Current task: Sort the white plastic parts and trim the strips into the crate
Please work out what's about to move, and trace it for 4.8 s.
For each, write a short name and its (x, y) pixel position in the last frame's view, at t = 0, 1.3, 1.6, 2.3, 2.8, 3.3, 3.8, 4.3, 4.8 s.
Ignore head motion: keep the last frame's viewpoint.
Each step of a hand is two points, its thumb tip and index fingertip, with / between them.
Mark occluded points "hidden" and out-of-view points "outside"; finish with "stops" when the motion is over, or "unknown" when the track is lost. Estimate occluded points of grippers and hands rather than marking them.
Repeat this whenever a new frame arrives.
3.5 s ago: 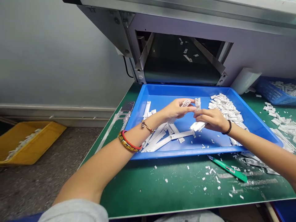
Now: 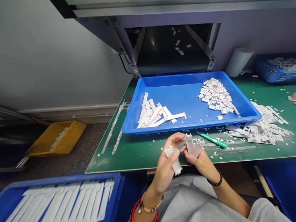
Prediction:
bundle of white plastic strips: (192, 148) (221, 136) (193, 142) (204, 142) (195, 140) (199, 121) (196, 128) (196, 123) (209, 129)
white plastic strip: (176, 116) (190, 118) hidden hidden hidden hidden hidden hidden hidden
left hand: (177, 149)/(180, 139) (186, 124)/(186, 121) (188, 145)/(189, 143) (180, 123)/(176, 125) (160, 108)/(157, 105) (166, 104)/(165, 107) (159, 113)/(157, 111) (181, 110)/(183, 109) (176, 111)/(172, 107)

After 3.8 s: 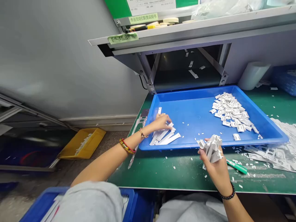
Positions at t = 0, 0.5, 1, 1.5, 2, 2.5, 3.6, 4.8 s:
bundle of white plastic strips: (212, 148) (212, 143) (226, 152) (235, 172) (193, 162) (127, 198) (119, 207) hidden
left hand: (172, 128)/(171, 125) (198, 134)/(199, 131) (190, 129)/(187, 126) (229, 200)/(214, 156) (201, 166)/(195, 157) (137, 191)/(136, 188) (128, 202)/(125, 193) unknown
right hand: (202, 151)/(206, 143) (195, 147)/(201, 140) (205, 150)/(210, 148) (200, 166)/(205, 155) (186, 168)/(186, 161) (188, 212)/(189, 198) (215, 204)/(219, 198) outside/(221, 215)

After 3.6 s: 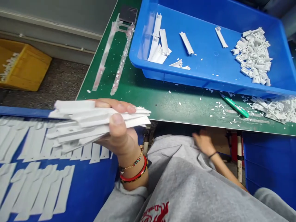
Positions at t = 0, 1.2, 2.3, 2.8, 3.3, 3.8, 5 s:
bundle of white plastic strips: (97, 123) hidden (200, 107) (202, 105) (202, 109) hidden (204, 111)
green utility knife: (235, 106) (235, 106) (224, 109) (222, 107) (231, 102) (236, 103) (227, 113)
right hand: (195, 137)/(197, 135) (208, 149)/(204, 143) (231, 111)/(223, 97) (228, 108)/(224, 92) (219, 101)/(213, 98) (223, 97)/(215, 96) (229, 110)/(221, 109)

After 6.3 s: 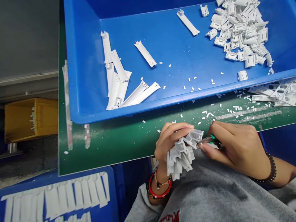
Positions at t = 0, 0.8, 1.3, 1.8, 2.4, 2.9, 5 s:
bundle of white plastic strips: (183, 154) (182, 152) (181, 151) (174, 142) (164, 155) (153, 172) (172, 152)
green utility knife: (212, 139) (211, 135) (217, 145) outside (221, 147) (192, 127) (200, 144)
white plastic strip: hidden hidden hidden outside (191, 126) (167, 122) (119, 130)
left hand: (193, 139)/(196, 134) (190, 136)/(193, 131) (193, 140)/(194, 132) (187, 130)/(182, 122) (177, 139)/(174, 135) (162, 164)/(159, 152) (177, 146)/(178, 139)
right hand: (199, 143)/(215, 146) (210, 135)/(200, 125) (199, 149)/(190, 132) outside (209, 139)/(205, 135) (180, 133)/(179, 124) (183, 148)/(198, 149)

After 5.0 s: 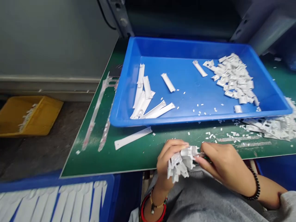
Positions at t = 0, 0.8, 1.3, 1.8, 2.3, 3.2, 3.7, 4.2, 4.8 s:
bundle of white plastic strips: (182, 163) (165, 162) (178, 162) (180, 167) (182, 171) (183, 172) (185, 171) (177, 185) (184, 174)
green utility knife: (206, 157) (211, 140) (202, 144) (204, 155) (204, 154) (202, 158) (202, 154) (194, 145) (204, 161)
white plastic strip: hidden (186, 133) (150, 136) stops
white plastic strip: hidden hidden hidden hidden (186, 148) (188, 150) (192, 150) (173, 142) (157, 141)
left hand: (186, 158)/(187, 151) (175, 150)/(177, 147) (179, 149)/(181, 148) (182, 157)/(183, 152) (181, 161)/(182, 154) (182, 163)/(183, 153) (187, 166)/(187, 153) (184, 164)/(181, 162) (185, 155)/(186, 155)
right hand: (193, 157)/(204, 163) (200, 138)/(193, 133) (200, 146)/(191, 133) (203, 158)/(197, 155) (202, 154)/(197, 155) (195, 157)/(199, 162) (199, 156)/(208, 163) (190, 144)/(183, 138) (203, 165)/(195, 164)

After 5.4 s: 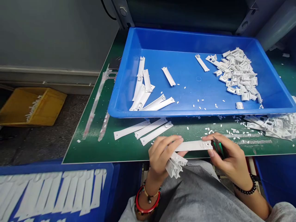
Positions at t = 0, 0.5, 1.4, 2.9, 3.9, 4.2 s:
bundle of white plastic strips: (175, 165) (172, 170) (181, 162) (168, 155) (153, 177) (172, 155)
green utility knife: (219, 147) (224, 149) (212, 147) (196, 138) (200, 140) (201, 141)
white plastic strip: (193, 146) (200, 143) (197, 145) (188, 141) (168, 137) (159, 139)
left hand: (186, 147)/(184, 142) (190, 151)/(186, 140) (197, 149)/(196, 142) (190, 146)/(188, 140) (172, 164)/(160, 151) (184, 147)/(185, 141)
right hand: (209, 147)/(203, 143) (212, 148)/(207, 144) (217, 151)/(203, 146) (192, 142)/(199, 144) (187, 134)/(184, 125) (203, 147)/(191, 132)

